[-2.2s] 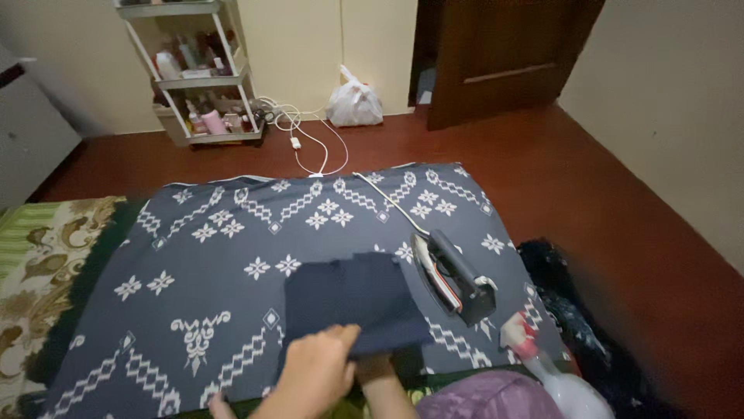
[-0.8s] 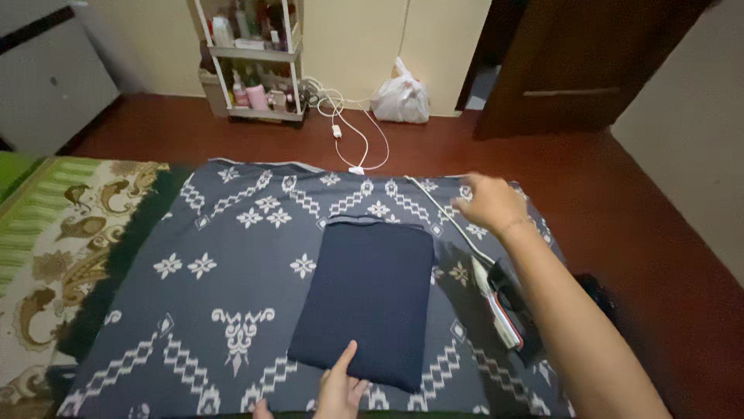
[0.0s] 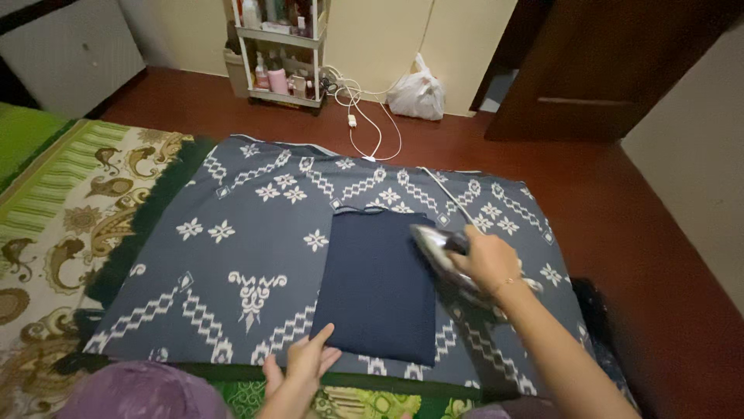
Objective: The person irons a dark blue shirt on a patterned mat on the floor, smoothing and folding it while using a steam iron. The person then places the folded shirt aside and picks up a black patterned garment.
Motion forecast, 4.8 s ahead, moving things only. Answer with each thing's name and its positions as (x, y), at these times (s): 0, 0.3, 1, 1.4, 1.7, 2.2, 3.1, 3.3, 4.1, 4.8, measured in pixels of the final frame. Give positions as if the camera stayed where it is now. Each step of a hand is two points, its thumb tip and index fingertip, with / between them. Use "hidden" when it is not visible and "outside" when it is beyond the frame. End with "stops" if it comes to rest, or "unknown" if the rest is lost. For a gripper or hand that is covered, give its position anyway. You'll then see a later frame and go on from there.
corded steam iron: (456, 263) (375, 333) (318, 316) (367, 324) (356, 291) (354, 219) (358, 264) (352, 237) (374, 246) (423, 233)
left hand: (328, 328)/(328, 334) (301, 333)/(295, 338) (284, 318)/(280, 333) (322, 328)/(314, 328) (328, 321)/(321, 325) (335, 329)/(317, 336) (331, 332)/(312, 344) (333, 330)/(311, 346) (332, 331)/(316, 343) (333, 334)/(317, 349)
right hand: (449, 255)/(468, 245) (367, 331)/(381, 310) (303, 305)/(321, 295) (365, 317)/(378, 305) (352, 289)/(364, 278) (340, 213)/(357, 207) (350, 259)/(362, 247) (335, 230)/(352, 226) (363, 237)/(375, 227) (419, 219)/(439, 214)

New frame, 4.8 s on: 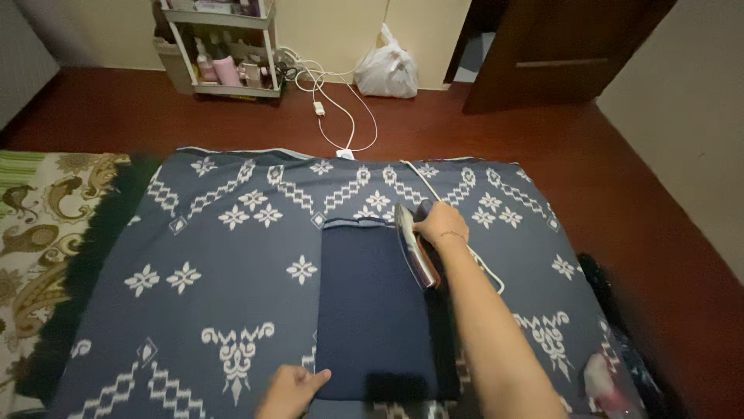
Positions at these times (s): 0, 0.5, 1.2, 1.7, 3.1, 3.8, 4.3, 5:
folded dark blue shirt: (381, 308) (381, 308) (381, 308) (381, 308) (381, 308) (383, 309) (381, 311) (267, 327)
corded steam iron: (420, 244) (422, 352) (354, 264) (337, 235) (342, 400) (471, 332) (491, 319) (480, 316)
left hand: (328, 372)/(312, 391) (326, 370)/(307, 393) (329, 378)/(307, 392) (324, 377)/(307, 388) (260, 367)/(258, 360) (368, 369)/(380, 374) (374, 350)/(360, 349) (244, 324)/(213, 294)
right hand: (413, 228)/(434, 217) (417, 338)/(436, 317) (336, 259)/(354, 244) (327, 226)/(331, 207) (332, 394)/(340, 379) (463, 322)/(482, 308) (487, 312)/(500, 292) (476, 311)/(492, 296)

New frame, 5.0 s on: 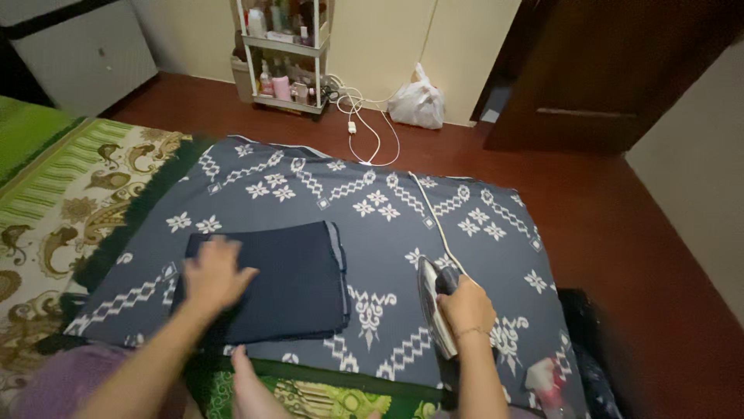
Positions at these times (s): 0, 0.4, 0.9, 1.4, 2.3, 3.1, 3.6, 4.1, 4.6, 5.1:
corded steam iron: (444, 303) (432, 302) (431, 304) (348, 276) (328, 241) (338, 256) (339, 264) (345, 291) (336, 250) (343, 289)
left hand: (250, 275)/(232, 246) (342, 259)/(325, 232) (352, 287)/(341, 256) (295, 300)/(286, 267) (303, 299)/(296, 265) (311, 303)/(301, 269) (315, 310)/(302, 275) (311, 304)/(301, 269) stops
right hand: (440, 297)/(458, 288) (429, 297)/(450, 291) (427, 297)/(448, 290) (346, 268)/(369, 255) (325, 231)/(343, 221) (334, 240)/(354, 234) (337, 251)/(351, 242) (342, 279)/(362, 271) (336, 232)/(350, 228) (341, 275)/(362, 268)

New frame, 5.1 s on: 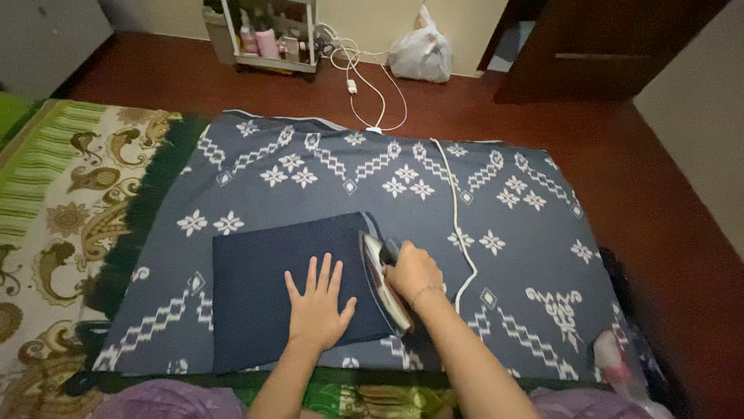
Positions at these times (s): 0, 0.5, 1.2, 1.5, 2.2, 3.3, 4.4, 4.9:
corded steam iron: (388, 282) (384, 254) (381, 259) (391, 282) (377, 233) (390, 260) (412, 270) (384, 261)
right hand: (385, 268)/(405, 257) (380, 240)/(398, 228) (378, 246)/(392, 231) (388, 271)/(406, 259) (376, 219)/(387, 207) (386, 248)/(401, 235) (405, 256)/(425, 241) (377, 251)/(397, 235)

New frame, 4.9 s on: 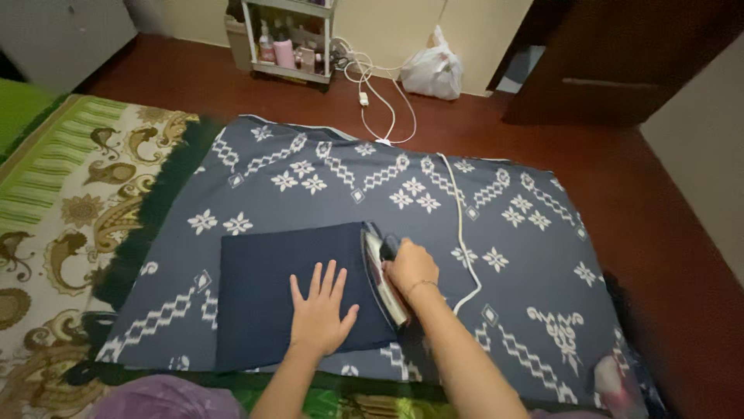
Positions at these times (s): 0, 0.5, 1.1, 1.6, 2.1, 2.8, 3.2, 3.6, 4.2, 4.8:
corded steam iron: (388, 275) (376, 238) (390, 283) (391, 265) (381, 234) (424, 289) (417, 324) (402, 306) (402, 299) (402, 299)
right hand: (383, 264)/(404, 250) (372, 227)/(386, 217) (385, 271)/(406, 259) (386, 252)/(408, 241) (379, 224)/(393, 209) (419, 277)/(439, 266) (415, 312)/(435, 295) (398, 290)/(418, 281) (397, 285)/(416, 275) (398, 285)/(417, 274)

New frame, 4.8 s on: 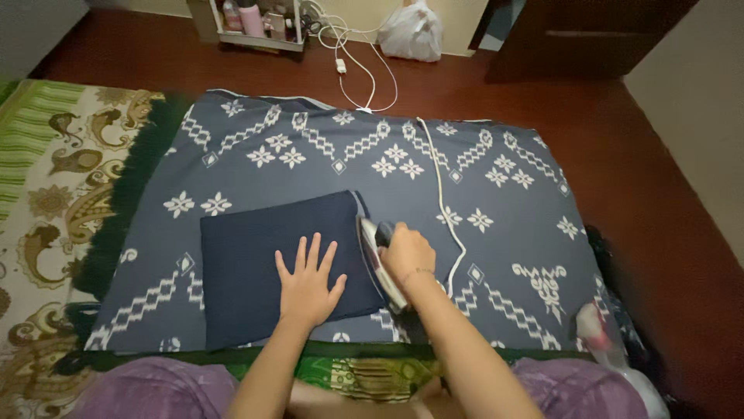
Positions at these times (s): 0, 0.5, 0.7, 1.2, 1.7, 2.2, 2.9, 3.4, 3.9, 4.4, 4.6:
corded steam iron: (386, 263) (376, 232) (381, 239) (418, 272) (372, 262) (355, 207) (410, 229) (430, 226) stops
left hand: (342, 277)/(332, 242) (341, 276)/(331, 241) (341, 277)/(331, 241) (340, 276)/(330, 241) (341, 274)/(330, 238) (339, 271)/(327, 236) (342, 252)/(324, 219) (346, 200)/(334, 199) (347, 189)/(334, 188) (344, 196)/(334, 199) (338, 207)/(331, 209)
right hand: (381, 250)/(399, 237) (373, 216)/(390, 205) (377, 226)/(394, 212) (411, 261)/(431, 246) (369, 250)/(391, 238) (350, 196)/(364, 183) (407, 213)/(425, 202) (426, 215)/(446, 207) (429, 215)/(445, 207) stops

